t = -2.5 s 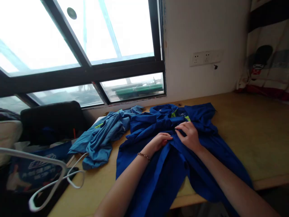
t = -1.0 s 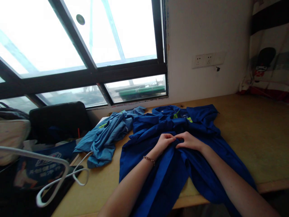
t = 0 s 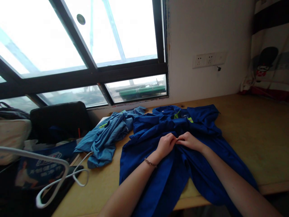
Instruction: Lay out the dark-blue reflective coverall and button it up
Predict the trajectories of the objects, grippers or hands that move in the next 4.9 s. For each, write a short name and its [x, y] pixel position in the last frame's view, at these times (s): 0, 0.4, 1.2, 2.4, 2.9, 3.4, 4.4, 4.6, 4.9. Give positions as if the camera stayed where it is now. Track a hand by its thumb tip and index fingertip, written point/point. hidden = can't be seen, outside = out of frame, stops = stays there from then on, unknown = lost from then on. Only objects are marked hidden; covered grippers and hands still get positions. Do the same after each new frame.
dark-blue reflective coverall: [180, 152] [181, 152] [182, 152] [183, 153] [187, 154] [123, 120] [117, 132] stops
left hand: [177, 140]/[177, 142] [177, 140]/[174, 144] [180, 143]/[178, 146] [184, 140]/[177, 127] [172, 134]/[175, 124] [114, 124]/[109, 116] [176, 164]/[181, 161] [164, 148]/[162, 152] [163, 147]/[160, 150]
right hand: [176, 143]/[182, 146] [176, 143]/[184, 145] [179, 139]/[180, 142] [180, 134]/[179, 126] [188, 135]/[184, 123] [200, 124]/[198, 124] [191, 132]/[188, 132] stops

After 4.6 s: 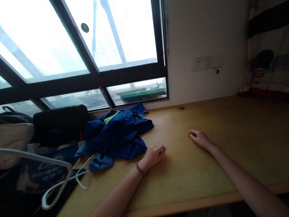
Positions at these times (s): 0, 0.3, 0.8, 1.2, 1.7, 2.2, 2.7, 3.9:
left hand: [165, 150]/[164, 154] [164, 149]/[161, 152] [164, 149]/[161, 152] [164, 149]/[161, 152] [164, 149]/[161, 152] [164, 149]/[161, 152] [164, 149]/[161, 152] [158, 142]/[157, 145]

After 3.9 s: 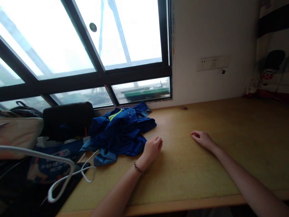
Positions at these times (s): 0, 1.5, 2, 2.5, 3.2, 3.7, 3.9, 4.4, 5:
dark-blue reflective coverall: [123, 131] [199, 163] [201, 165] [204, 170] [189, 167] [188, 164] [185, 161] [189, 163] [188, 159]
left hand: [161, 141]/[160, 144] [168, 151]/[167, 138] [150, 131]/[152, 126] [183, 133]/[181, 133] [181, 137]/[178, 131] [180, 137]/[180, 130] [177, 137]/[180, 130] [179, 138]/[179, 132] [183, 131]/[180, 131]

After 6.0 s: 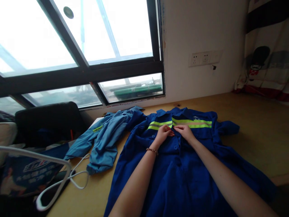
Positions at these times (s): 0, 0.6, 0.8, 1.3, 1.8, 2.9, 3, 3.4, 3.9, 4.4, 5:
left hand: [174, 131]/[170, 130] [173, 129]/[170, 131] [171, 128]/[169, 130] [172, 129]/[172, 128] [173, 133]/[179, 133] [173, 134]/[174, 132] [173, 132]/[173, 132] [171, 128]/[169, 128] [171, 129]/[170, 129] stops

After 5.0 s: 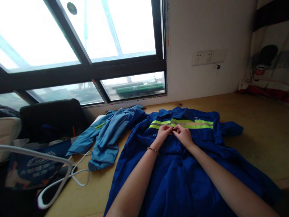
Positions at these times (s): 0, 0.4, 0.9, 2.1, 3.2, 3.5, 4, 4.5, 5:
dark-blue reflective coverall: [180, 160] [180, 160] [180, 160] [180, 161] [178, 155] [178, 151] stops
left hand: [174, 128]/[172, 130] [172, 127]/[170, 128] [171, 127]/[169, 126] [172, 131]/[170, 128] [172, 123]/[169, 125] [170, 118]/[168, 121] [171, 129]/[172, 120] [173, 137]/[176, 133] [176, 136]/[174, 136]
right hand: [174, 131]/[174, 130] [174, 131]/[173, 128] [173, 131]/[173, 128] [173, 132]/[171, 125] [178, 137]/[177, 134] [180, 134]/[178, 131] [174, 138]/[174, 131] [183, 141]/[178, 137] [179, 138]/[177, 136]

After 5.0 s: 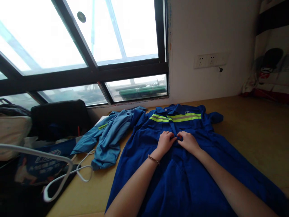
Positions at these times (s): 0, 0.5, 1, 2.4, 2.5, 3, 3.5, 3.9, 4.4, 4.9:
left hand: [176, 138]/[174, 138] [173, 140]/[174, 138] [170, 139]/[172, 139] [175, 135]/[174, 138] [174, 136]/[173, 138] [173, 138]/[171, 134] [176, 139]/[174, 134] [176, 136]/[174, 132] [172, 126]/[172, 123] [174, 133]/[175, 129]
right hand: [179, 140]/[178, 139] [179, 133]/[179, 135] [175, 148]/[176, 145] [177, 137]/[176, 137] [176, 137]/[176, 138] [176, 135]/[177, 137] [177, 134]/[180, 138] [178, 132]/[180, 138] [183, 144]/[181, 142] [190, 141]/[183, 137]

